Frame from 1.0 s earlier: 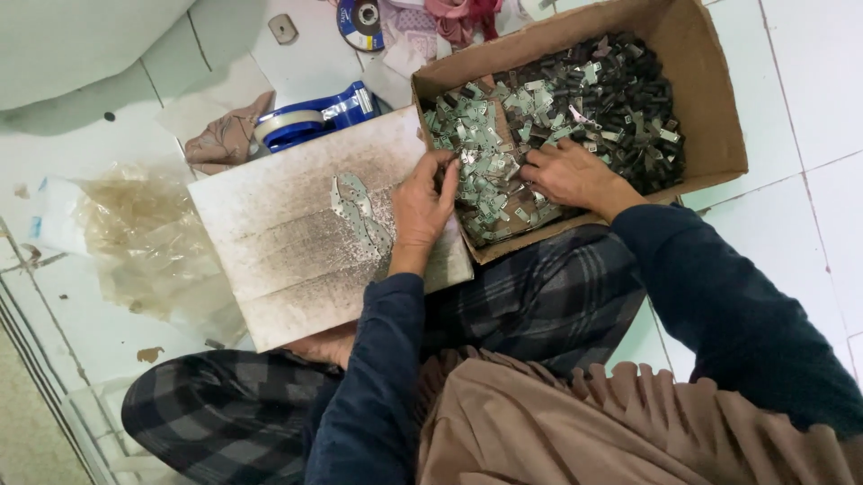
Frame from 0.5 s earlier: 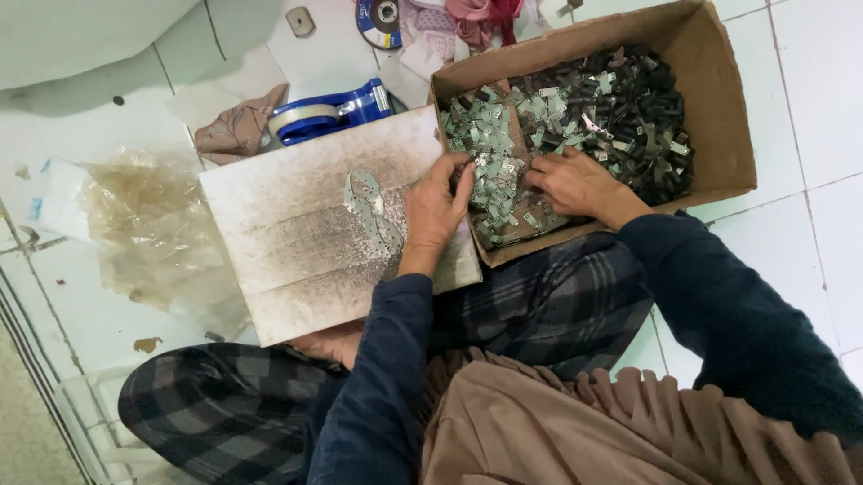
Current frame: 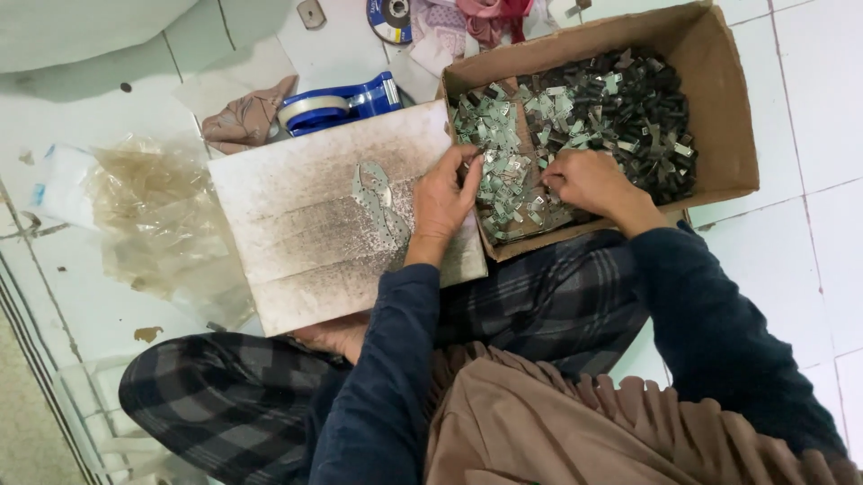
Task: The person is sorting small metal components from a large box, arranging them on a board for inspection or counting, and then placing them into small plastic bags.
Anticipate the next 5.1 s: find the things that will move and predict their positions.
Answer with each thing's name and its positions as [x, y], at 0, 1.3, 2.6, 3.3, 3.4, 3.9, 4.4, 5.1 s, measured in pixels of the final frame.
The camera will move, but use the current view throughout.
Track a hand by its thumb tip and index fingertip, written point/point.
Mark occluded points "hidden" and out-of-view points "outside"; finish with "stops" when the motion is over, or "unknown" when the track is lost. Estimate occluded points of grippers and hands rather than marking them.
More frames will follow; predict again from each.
curved perforated metal plate: hidden hidden hidden hidden hidden hidden [563, 139] [545, 113]
small flat metal piece: [473, 159] [386, 230] hidden hidden hidden hidden hidden hidden
small flat metal piece: hidden hidden hidden [550, 172] [542, 175] [534, 174] [528, 171] [534, 168]
left hand: [481, 162]/[478, 158] [395, 237]/[394, 235] [526, 186]/[536, 179] [542, 184]/[537, 157] [539, 190]/[528, 184] [529, 181]/[525, 178] [532, 181]/[523, 181] [541, 174]/[523, 180]
right hand: [546, 180]/[546, 183] [506, 198]/[501, 190] [578, 204]/[576, 196] [555, 173]/[555, 173] [547, 173]/[545, 170] [571, 214]/[570, 213] [575, 148]/[571, 146] [553, 114]/[548, 96]

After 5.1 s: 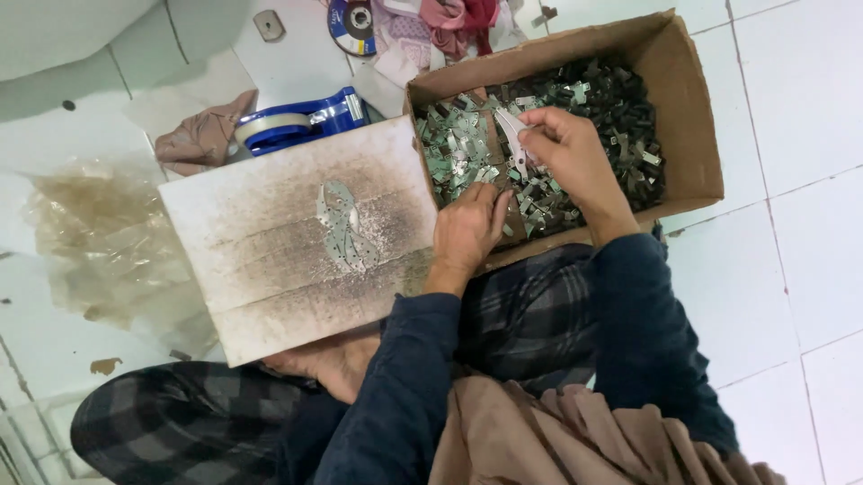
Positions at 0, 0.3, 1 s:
curved perforated metal plate: [514, 136] [505, 174] [364, 244]
small flat metal piece: [506, 190] [458, 195] [293, 275]
left hand: [513, 196]/[495, 202] [465, 202]/[464, 211] [290, 280]/[284, 263]
right hand: [522, 137]/[516, 119] [510, 176]/[514, 164] [375, 247]/[362, 230]

